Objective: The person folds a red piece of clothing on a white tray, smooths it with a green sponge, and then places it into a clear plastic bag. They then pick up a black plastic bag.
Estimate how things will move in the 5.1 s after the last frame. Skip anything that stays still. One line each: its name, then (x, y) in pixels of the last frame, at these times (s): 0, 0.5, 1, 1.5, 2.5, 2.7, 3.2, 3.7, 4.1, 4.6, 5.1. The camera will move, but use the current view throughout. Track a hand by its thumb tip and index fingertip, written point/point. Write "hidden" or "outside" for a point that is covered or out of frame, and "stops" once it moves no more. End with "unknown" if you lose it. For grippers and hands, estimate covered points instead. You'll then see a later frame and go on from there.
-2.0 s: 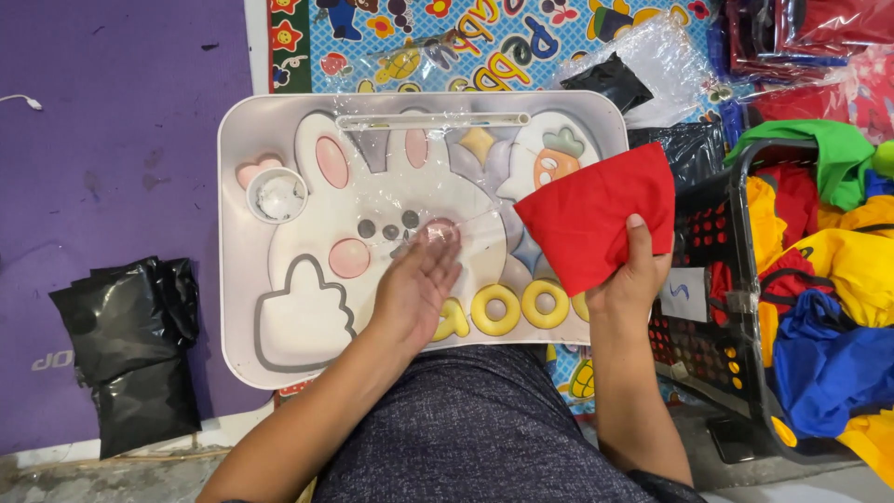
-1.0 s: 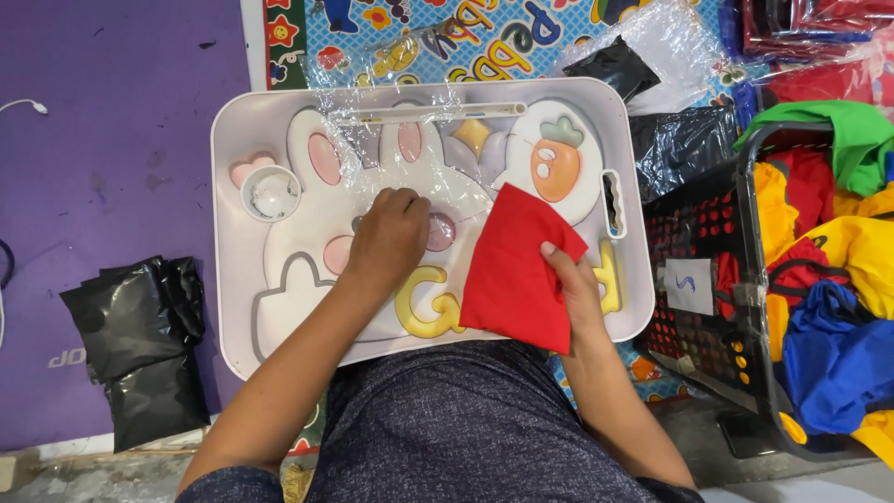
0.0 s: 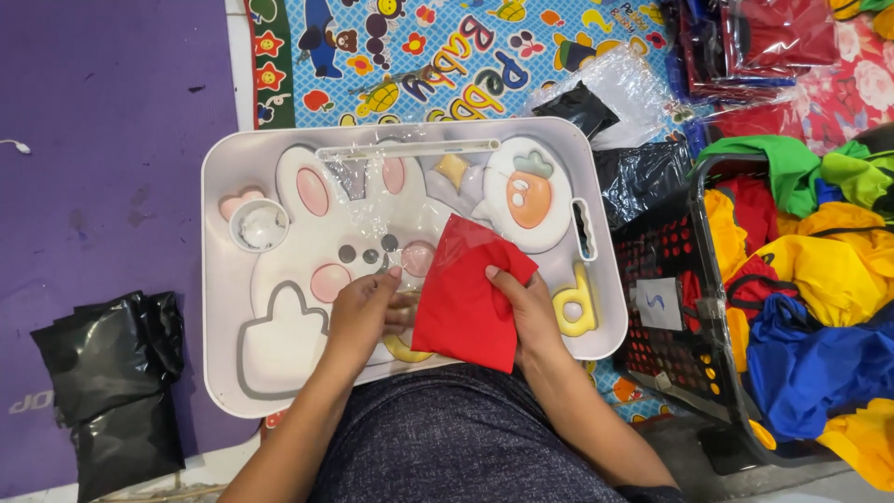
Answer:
red folded garment: (471, 293) (472, 283) (460, 268) (456, 260) (454, 235) (449, 231) (452, 228) (441, 230) (436, 215) (430, 208) (433, 195)
clear plastic bag: (398, 210) (404, 216) (388, 216) (385, 206) (397, 199) (393, 196) (392, 191) (386, 182) (410, 178) (416, 193) (444, 221)
left hand: (400, 275)/(402, 291) (424, 292)/(415, 283) (411, 289)/(402, 279) (415, 287)/(399, 267) (418, 299)/(403, 267) (418, 299)/(400, 262) (408, 280)/(395, 256) (424, 247)/(394, 214) (459, 277)/(438, 238) (432, 242)/(415, 208) (452, 261)/(429, 221)
right hand: (483, 266)/(495, 248) (485, 261)/(525, 239) (454, 274)/(515, 225) (438, 277)/(494, 220) (445, 241)/(494, 219) (441, 246)/(489, 215) (430, 252)/(485, 218) (452, 241)/(463, 220) (452, 238)/(458, 213) (444, 231)/(443, 215) (443, 218)/(440, 214)

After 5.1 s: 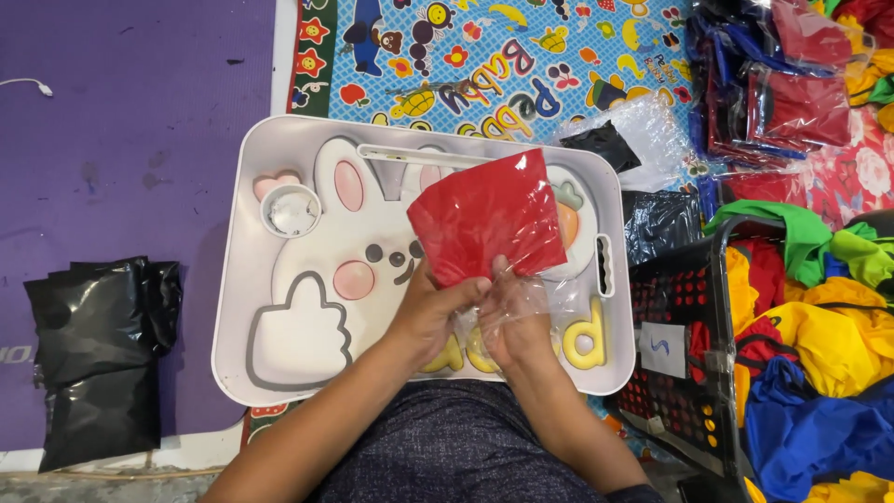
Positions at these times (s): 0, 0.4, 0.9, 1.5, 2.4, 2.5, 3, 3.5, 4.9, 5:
red folded garment: (489, 218) (489, 225) (452, 268) (411, 235) (445, 264) (439, 265) (431, 272) (432, 273) (421, 274) (421, 280)
clear plastic bag: (496, 245) (500, 250) (474, 282) (422, 220) (439, 230) (433, 232) (428, 237) (431, 238) (422, 242) (422, 249)
left hand: (496, 285)/(475, 240) (456, 290)/(452, 242) (438, 274)/(438, 243) (400, 264)/(397, 262) (435, 271)/(433, 230) (433, 270)/(431, 230) (431, 278)/(431, 232) (430, 278)/(429, 230) (403, 316)/(418, 269) (403, 316)/(417, 268)
right hand: (499, 243)/(495, 238) (510, 255)/(515, 276) (487, 308)/(478, 277) (582, 210)/(612, 181) (452, 283)/(449, 232) (434, 286)/(432, 235) (430, 292)/(432, 243) (432, 309)/(432, 250) (430, 308)/(417, 255) (429, 308)/(418, 255)

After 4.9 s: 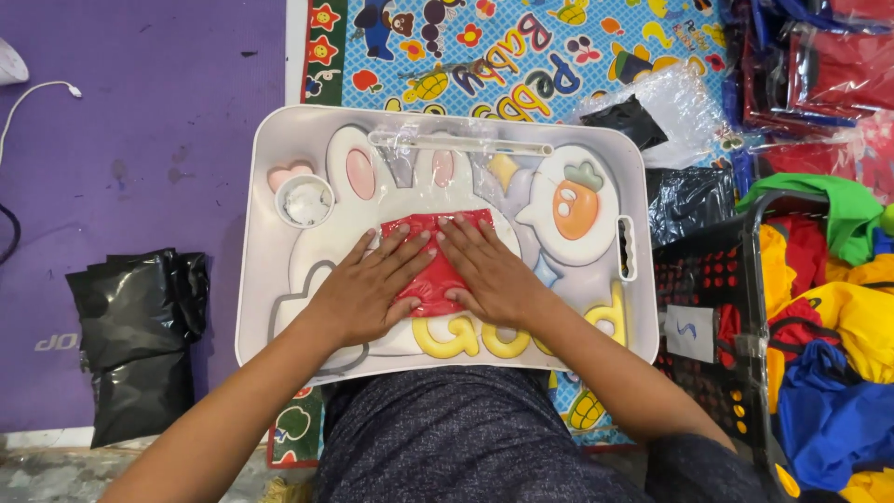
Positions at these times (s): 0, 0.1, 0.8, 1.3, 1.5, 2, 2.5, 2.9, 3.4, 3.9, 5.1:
red folded garment: (436, 263) (436, 268) (442, 260) (449, 264) (452, 254) (456, 184) (450, 178) (454, 176) stops
clear plastic bag: (436, 231) (436, 237) (443, 228) (451, 231) (453, 225) (456, 181) (450, 177) (454, 172) (458, 173) stops
left hand: (418, 305)/(432, 257) (418, 305)/(432, 257) (448, 271)/(441, 224) (427, 287)/(435, 245) (394, 333)/(421, 242) (414, 195)/(403, 183) (407, 179)/(385, 157) (426, 170)/(416, 142) (456, 180)/(449, 141) (457, 179)/(452, 142) (455, 182)/(448, 148)
right hand: (445, 297)/(432, 244) (444, 296)/(432, 244) (446, 297)/(437, 242) (484, 306)/(462, 277) (499, 274)/(474, 255) (503, 213)/(517, 167) (495, 187)/(515, 157) (493, 178)/(505, 151) (460, 178)/(462, 139) stops

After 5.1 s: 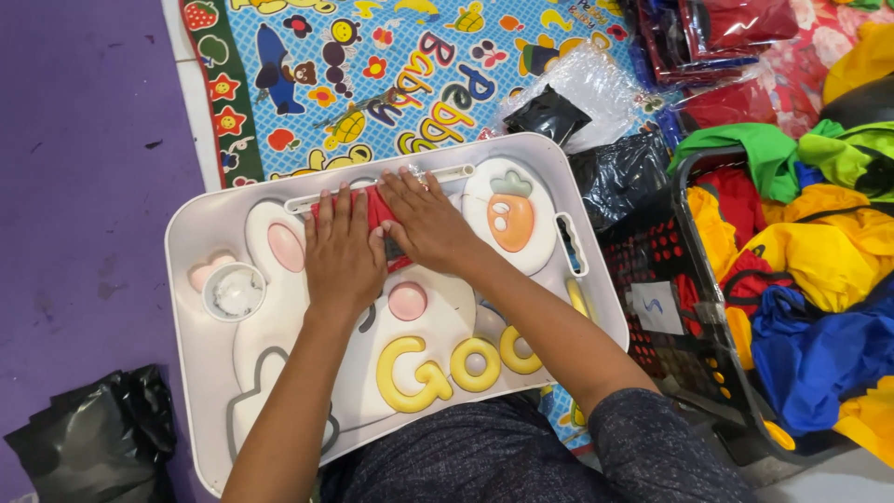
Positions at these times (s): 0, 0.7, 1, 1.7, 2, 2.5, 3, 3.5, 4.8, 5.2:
red folded garment: (379, 224) (389, 212) (389, 212) (389, 212) (389, 212) (389, 212) (389, 212) (368, 229) (433, 243) (470, 244)
clear plastic bag: (379, 221) (389, 210) (389, 210) (389, 210) (389, 210) (389, 210) (389, 210) (368, 227) (433, 243) (471, 244)
black plastic bag: (620, 176) (620, 176) (620, 176) (620, 176) (627, 165) (649, 76) (340, 252) (239, 323) (282, 347) (294, 322)
left hand: (378, 229)/(363, 196) (419, 222)/(432, 183) (500, 295)/(524, 279) (486, 312)/(508, 285) (488, 310)/(508, 284) (462, 300)/(484, 286) (383, 345)/(345, 285) (260, 373)/(237, 341) (322, 387)/(325, 371) (362, 346)/(359, 336)
right hand: (383, 226)/(378, 187) (225, 467)/(188, 453) (364, 428)/(360, 414) (587, 192)/(584, 195) (587, 188)/(587, 191) (627, 109)/(631, 93) (360, 331)/(365, 328) (380, 210)/(356, 165) (450, 246)/(462, 203) (480, 244)/(489, 217)

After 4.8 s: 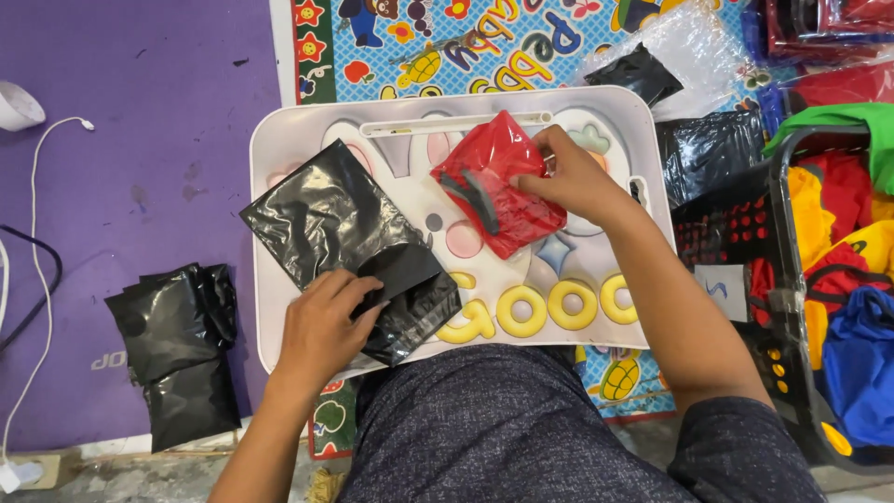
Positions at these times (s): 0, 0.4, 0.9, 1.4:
red folded garment: (499, 183) (536, 190) (525, 290) (514, 265)
clear plastic bag: (499, 183) (536, 190) (525, 292) (514, 265)
black plastic bag: (351, 249) (364, 227) (401, 204) (386, 192)
left hand: (375, 301)/(380, 287) (417, 269)/(416, 260) (452, 236)/(455, 233) (452, 243)/(458, 243)
right hand: (516, 187)/(534, 146) (547, 190)/(559, 165) (541, 276)/(542, 246) (523, 270)/(534, 209)

